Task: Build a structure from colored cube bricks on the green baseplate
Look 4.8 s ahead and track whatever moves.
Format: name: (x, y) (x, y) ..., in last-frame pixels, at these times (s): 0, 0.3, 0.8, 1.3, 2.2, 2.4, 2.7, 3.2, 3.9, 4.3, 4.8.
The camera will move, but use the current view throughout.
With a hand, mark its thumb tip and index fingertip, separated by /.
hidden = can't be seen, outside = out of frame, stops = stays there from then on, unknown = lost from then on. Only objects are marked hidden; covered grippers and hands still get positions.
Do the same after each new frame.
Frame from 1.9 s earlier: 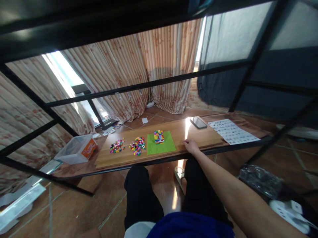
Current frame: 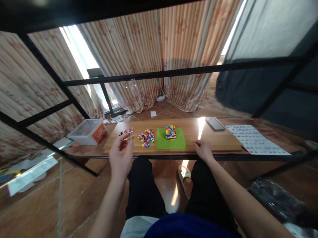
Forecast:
small green brick: hidden hidden hidden hidden (160, 151) (172, 143) (180, 130) (174, 126) (172, 126) (172, 127) hidden
left hand: (134, 143)/(132, 138) (143, 150)/(143, 144) (144, 150)/(145, 144) (147, 145)/(147, 143) (158, 148)/(158, 149) (157, 146)/(157, 147) (157, 145)/(157, 146) (158, 145)/(158, 147) (159, 146)/(159, 147) stops
right hand: (194, 143)/(191, 144) (172, 152)/(170, 152) (148, 148)/(148, 146) (151, 145)/(149, 143) (160, 153)/(158, 154) (171, 144)/(170, 143) (180, 129)/(179, 127) (175, 125)/(174, 126) stops

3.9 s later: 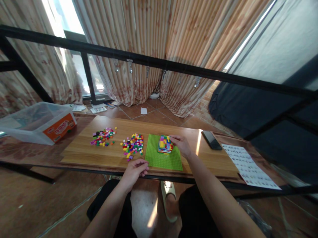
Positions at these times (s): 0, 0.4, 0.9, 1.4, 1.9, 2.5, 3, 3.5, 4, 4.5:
small purple brick: hidden hidden hidden hidden hidden (133, 157) (176, 140) (174, 138) (171, 139) hidden
left hand: (149, 165)/(148, 165) (150, 165)/(148, 165) (150, 166)/(148, 166) (151, 165)/(149, 166) (151, 176)/(152, 176) (147, 182)/(149, 181) (149, 178)/(150, 178) (150, 178)/(151, 177) (149, 178)/(151, 177) (149, 175)/(151, 175)
right hand: (170, 138)/(169, 138) (169, 138)/(168, 138) (170, 139)/(169, 136) (169, 138)/(170, 138) (157, 148)/(157, 147) (134, 158)/(129, 158) (175, 141)/(173, 139) (172, 137)/(171, 137) (170, 138)/(170, 139) (177, 136)/(176, 137)

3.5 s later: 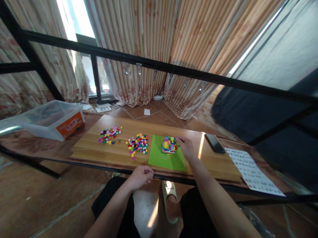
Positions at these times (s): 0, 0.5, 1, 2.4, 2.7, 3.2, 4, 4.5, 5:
small yellow brick: (133, 155) (133, 155) (133, 155) (151, 152) (178, 147) (176, 141) stops
right hand: (176, 138)/(175, 139) (174, 139)/(174, 140) (182, 137)/(180, 139) (151, 151)/(152, 154) (177, 147)/(178, 146) (177, 141)/(174, 142) (177, 142)/(172, 142) stops

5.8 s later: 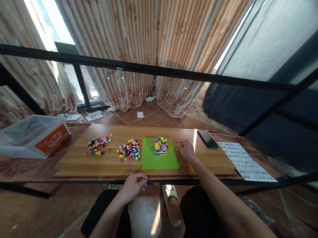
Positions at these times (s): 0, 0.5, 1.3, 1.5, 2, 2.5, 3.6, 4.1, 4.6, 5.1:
right hand: (180, 144)/(177, 142) (178, 141)/(176, 141) (166, 139)/(163, 139) (165, 139)/(163, 139) (163, 138)/(165, 140) (163, 138)/(164, 139) (172, 131)/(171, 137) (136, 159)/(133, 161) (122, 158)/(123, 160) (121, 159)/(121, 160)

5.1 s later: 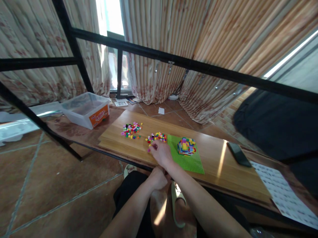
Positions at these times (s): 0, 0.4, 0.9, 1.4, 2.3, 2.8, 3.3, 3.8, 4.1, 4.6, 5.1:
small pink brick: (150, 149) (193, 153) (196, 143) (197, 142) (193, 141) (191, 138) (191, 139) (191, 138) (191, 138) hidden hidden
right hand: (151, 146)/(150, 148) (191, 153)/(190, 150) (197, 143)/(192, 142) (197, 143)/(195, 142) (191, 139)/(191, 141) (191, 140)/(189, 136) (191, 140)/(189, 137) (191, 140)/(189, 137) (191, 140)/(189, 137) (191, 140)/(189, 137) (205, 147)/(200, 148)

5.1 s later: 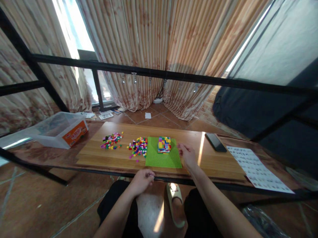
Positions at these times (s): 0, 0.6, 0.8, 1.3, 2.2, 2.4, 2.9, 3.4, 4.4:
left hand: (154, 177)/(155, 178) (131, 156)/(132, 155) (130, 153)/(132, 151) (127, 156)/(128, 150) (130, 150)/(132, 148) (132, 149)/(132, 147) (128, 148)/(129, 146) (127, 143)/(127, 143) (124, 158)/(126, 154)
right hand: (180, 143)/(178, 145) (199, 157)/(201, 152) (196, 158)/(198, 153) (196, 158)/(198, 154) stops

